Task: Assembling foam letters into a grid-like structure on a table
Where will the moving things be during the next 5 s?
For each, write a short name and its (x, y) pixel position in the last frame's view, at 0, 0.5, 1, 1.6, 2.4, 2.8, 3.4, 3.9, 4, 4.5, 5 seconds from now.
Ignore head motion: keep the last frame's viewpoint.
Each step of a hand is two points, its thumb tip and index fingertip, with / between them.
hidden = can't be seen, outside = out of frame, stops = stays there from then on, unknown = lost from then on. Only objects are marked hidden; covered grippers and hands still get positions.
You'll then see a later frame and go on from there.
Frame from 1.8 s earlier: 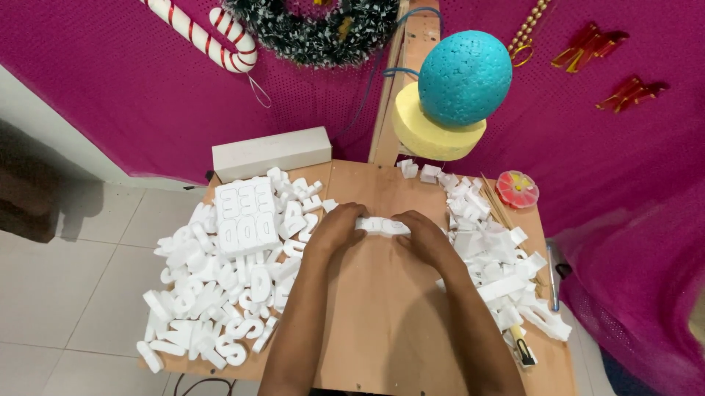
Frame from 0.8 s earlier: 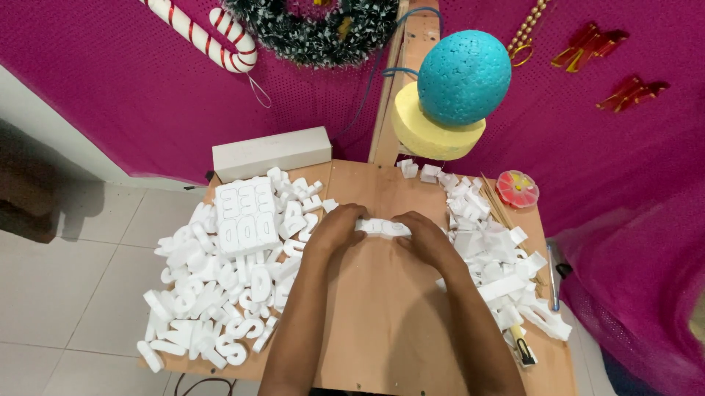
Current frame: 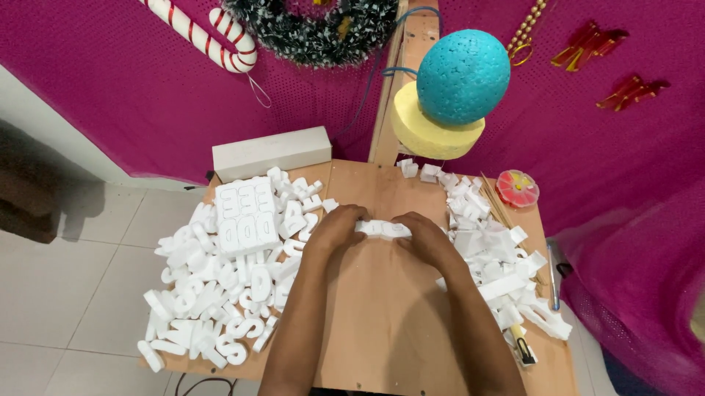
white foam letter block: (370, 228) (371, 229) (371, 230) (371, 230) (373, 231) (374, 242) (342, 244) (341, 234) (341, 234) (366, 246) (374, 256)
curved white foam block: (395, 230) (396, 231) (397, 232) (398, 232) (400, 233) (403, 247) (420, 259) (414, 229) (420, 225) stops
left hand: (361, 238)/(366, 222) (360, 240)/(367, 223) (362, 241)/(367, 223) (363, 242)/(368, 224) (364, 243)/(370, 226) (366, 252)/(374, 234) (332, 257)/(339, 234) (332, 248)/(337, 222) (335, 250)/(335, 226) (372, 261)/(357, 235) (373, 278)/(372, 237)
right hand: (402, 243)/(390, 223) (401, 244)/(390, 224) (402, 245)/(391, 225) (402, 246)/(391, 226) (403, 248)/(393, 228) (410, 260)/(399, 241) (430, 272)/(412, 250) (425, 250)/(419, 219) (411, 257)/(405, 232) (367, 283)/(386, 231) (374, 277)/(381, 242)

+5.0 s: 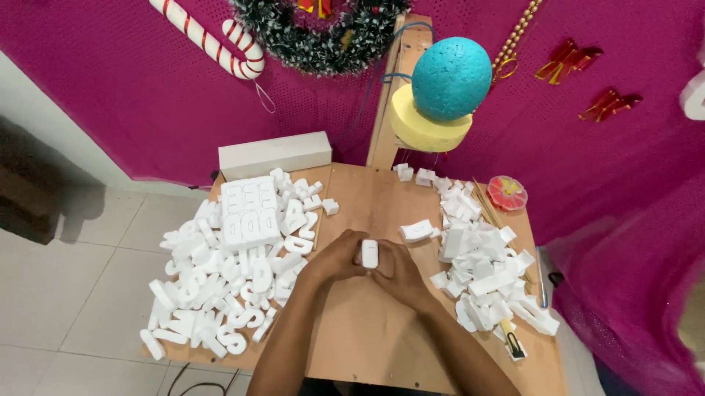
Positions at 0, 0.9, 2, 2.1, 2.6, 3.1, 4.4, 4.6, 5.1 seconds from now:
white foam letter block: (370, 254) (363, 213) (369, 211) stops
left hand: (369, 274)/(369, 235) (367, 230)/(360, 203) (369, 229)/(365, 196) (369, 229)/(365, 196) (369, 227)/(366, 197) stops
right hand: (370, 274)/(377, 241) (395, 243)/(390, 223) (360, 278)/(368, 279) stops

